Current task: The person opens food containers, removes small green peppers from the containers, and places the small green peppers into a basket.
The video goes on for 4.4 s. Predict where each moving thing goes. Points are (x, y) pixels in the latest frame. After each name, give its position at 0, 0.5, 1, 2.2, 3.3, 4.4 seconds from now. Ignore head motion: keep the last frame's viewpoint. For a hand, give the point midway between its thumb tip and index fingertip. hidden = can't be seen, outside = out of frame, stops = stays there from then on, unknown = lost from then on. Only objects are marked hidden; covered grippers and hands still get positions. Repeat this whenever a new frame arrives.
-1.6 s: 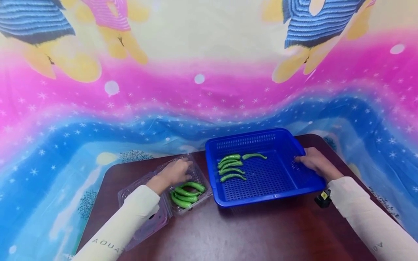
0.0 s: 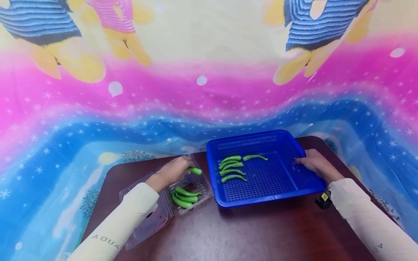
small green pepper: (194, 170) (193, 151) (208, 144) (242, 142) (262, 157) (257, 162)
left hand: (193, 172) (192, 154) (206, 147) (240, 144) (260, 159) (260, 158)

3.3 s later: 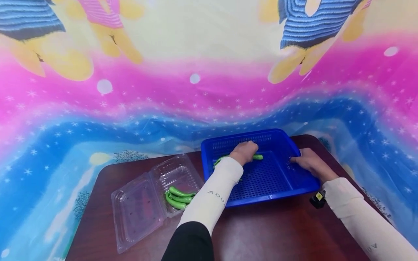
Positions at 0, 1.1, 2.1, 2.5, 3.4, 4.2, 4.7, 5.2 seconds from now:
small green pepper: (257, 157) (252, 161) stops
slender green pepper: (180, 193) (180, 193) (180, 193) (180, 193) (177, 196) (180, 190) (178, 169) (188, 148)
left hand: (255, 158) (255, 157) (192, 149) (183, 172) (178, 195) (177, 190) (175, 173) (186, 150)

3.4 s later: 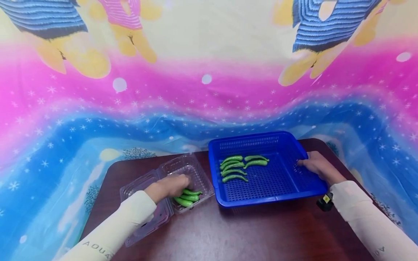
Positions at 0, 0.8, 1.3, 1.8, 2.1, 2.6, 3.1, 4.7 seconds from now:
slender green pepper: (189, 192) (191, 187) (190, 166) (199, 145) (218, 145) (238, 140) (257, 149) (257, 168)
left hand: (185, 193) (184, 188) (183, 171) (195, 149) (213, 149) (235, 143) (253, 153) (257, 162)

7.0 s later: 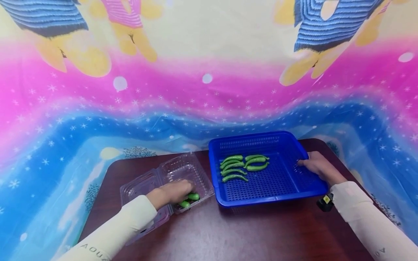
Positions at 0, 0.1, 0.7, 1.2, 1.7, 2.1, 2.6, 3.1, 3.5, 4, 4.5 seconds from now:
small green pepper: (192, 196) (192, 196) (193, 191) (193, 171) (204, 150) (219, 147) (241, 148) (259, 155) (264, 164) (269, 172) (267, 170)
left hand: (192, 200) (192, 200) (189, 192) (190, 173) (200, 148) (219, 148) (241, 149) (259, 157) (264, 166) (270, 173) (266, 171)

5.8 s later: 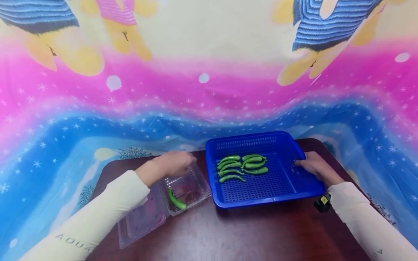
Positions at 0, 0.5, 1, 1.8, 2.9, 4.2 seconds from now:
curved green pepper: (176, 202) (176, 202) (175, 207) (179, 202) (193, 163) (249, 152)
left hand: (193, 170) (186, 191) (185, 205) (183, 203) (196, 164) (248, 156)

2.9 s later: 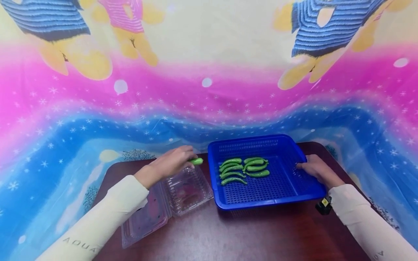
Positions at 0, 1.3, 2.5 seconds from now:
curved green pepper: (196, 162) (248, 153) (268, 174)
left hand: (198, 165) (249, 158) (269, 180)

